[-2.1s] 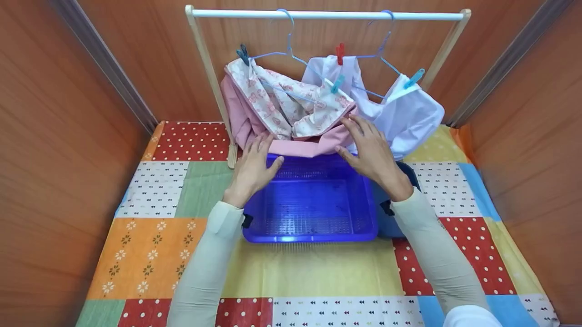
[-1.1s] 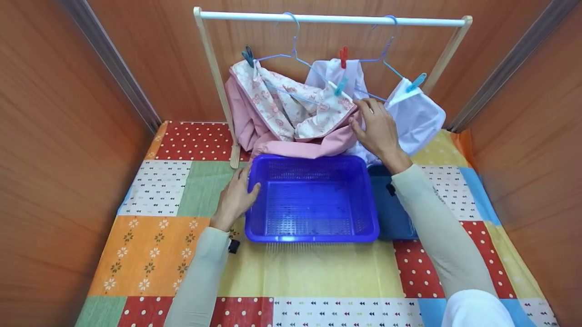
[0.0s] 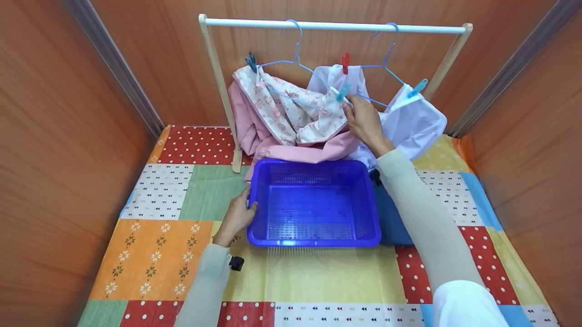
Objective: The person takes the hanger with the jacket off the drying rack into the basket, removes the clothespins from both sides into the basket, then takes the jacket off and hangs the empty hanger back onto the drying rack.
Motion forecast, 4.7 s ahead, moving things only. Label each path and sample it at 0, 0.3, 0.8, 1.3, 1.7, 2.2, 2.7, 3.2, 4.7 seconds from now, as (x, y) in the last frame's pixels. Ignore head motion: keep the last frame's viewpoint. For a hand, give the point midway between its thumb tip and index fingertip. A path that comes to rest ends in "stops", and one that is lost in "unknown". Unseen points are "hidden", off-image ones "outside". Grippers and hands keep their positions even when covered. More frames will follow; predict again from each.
pink jacket with floral lining: (291, 118) (291, 119) (291, 118) (291, 117) (291, 117) (290, 116) (289, 112) (291, 111) (304, 117)
light blue wire hanger: (296, 81) (296, 80) (296, 81) (296, 81) (296, 80) (297, 77) (297, 70) (301, 69) (320, 83)
turquoise clothespin: (342, 93) (342, 93) (341, 95) (343, 93) (344, 92) (345, 89) (347, 83) (354, 84) (388, 99)
dark teal clothespin: (251, 62) (251, 62) (252, 61) (252, 62) (252, 61) (251, 59) (251, 51) (251, 48) (257, 59)
right hand: (340, 101) (339, 101) (337, 104) (338, 103) (339, 101) (340, 100) (342, 96) (349, 96) (380, 111)

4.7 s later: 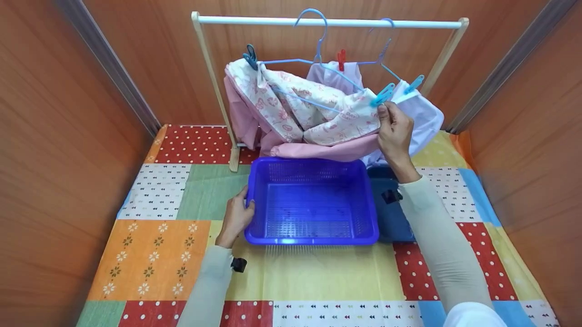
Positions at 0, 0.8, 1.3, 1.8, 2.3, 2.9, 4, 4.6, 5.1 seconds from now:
pink jacket with floral lining: (298, 114) (306, 126) (306, 141) (307, 151) (304, 155) (304, 158) stops
light blue wire hanger: (314, 80) (322, 101) (323, 125) (320, 146) (319, 157) (318, 165) (317, 169) stops
turquoise clothespin: (383, 95) (392, 118) (388, 133) (381, 147) (376, 155) (372, 166) (370, 172) stops
dark teal clothespin: (250, 57) (255, 80) (254, 111) (256, 143) (256, 161) (258, 170) (258, 172) (259, 177) (259, 177)
left hand: (246, 192) (247, 192) (247, 195) (247, 198) (247, 199) (246, 202) (248, 176) (252, 183) (252, 185)
right hand: (375, 108) (385, 130) (381, 145) (376, 159) (372, 165) (368, 173) (366, 179) (366, 176) (370, 171)

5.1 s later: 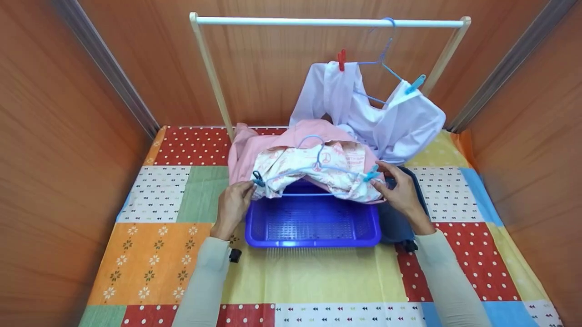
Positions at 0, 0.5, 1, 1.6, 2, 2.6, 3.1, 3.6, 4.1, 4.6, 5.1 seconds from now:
turquoise clothespin: (371, 174) (370, 175) (372, 176) (388, 166) (406, 165) (414, 172) (413, 180) (403, 191) (401, 197) (388, 203) (388, 203)
right hand: (371, 172) (370, 173) (373, 176) (388, 166) (402, 163) (408, 170) (406, 178) (398, 190) (396, 197) (402, 188) (400, 178)

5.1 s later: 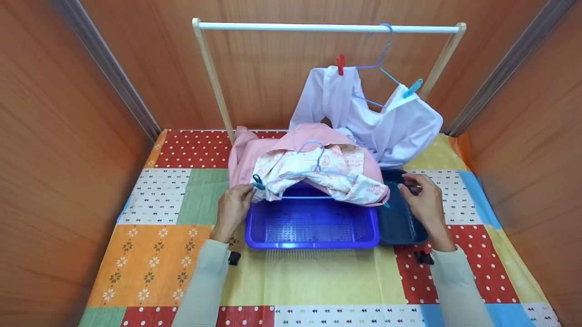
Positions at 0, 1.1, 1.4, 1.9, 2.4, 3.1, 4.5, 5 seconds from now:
right hand: (399, 180) (364, 175) (348, 178) (325, 180) (300, 176) (273, 177) (249, 180) (251, 182)

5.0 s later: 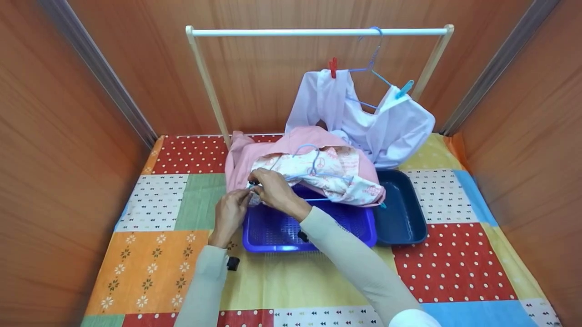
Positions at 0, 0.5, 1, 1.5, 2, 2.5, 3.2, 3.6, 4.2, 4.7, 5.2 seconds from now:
light blue wire hanger: (313, 179) (313, 179) (313, 179) (313, 179) (314, 177) (316, 173) (314, 165) (312, 177) stops
dark teal clothespin: (254, 184) (255, 187) (252, 179) (257, 178) (267, 178) (280, 180) (302, 178) (317, 176) (345, 172) (363, 174) (382, 171)
right hand: (248, 186) (249, 186) (246, 180) (250, 178) (260, 177) (272, 179) (296, 178) (312, 176) (341, 171) (359, 171) (379, 169)

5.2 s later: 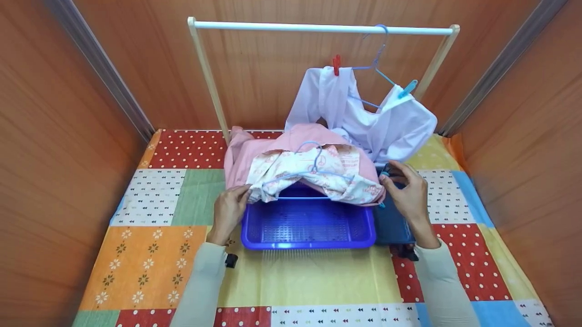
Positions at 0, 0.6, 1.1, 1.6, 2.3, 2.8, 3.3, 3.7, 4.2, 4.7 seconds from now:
dark teal clothespin: (385, 171) (397, 177) (398, 183) (398, 188) (397, 193) (391, 206) (391, 206) (391, 206) hidden hidden
right hand: (381, 168) (393, 173) (394, 178) (395, 184) (396, 187) (397, 183) (392, 176) (381, 174) (363, 175) (349, 177)

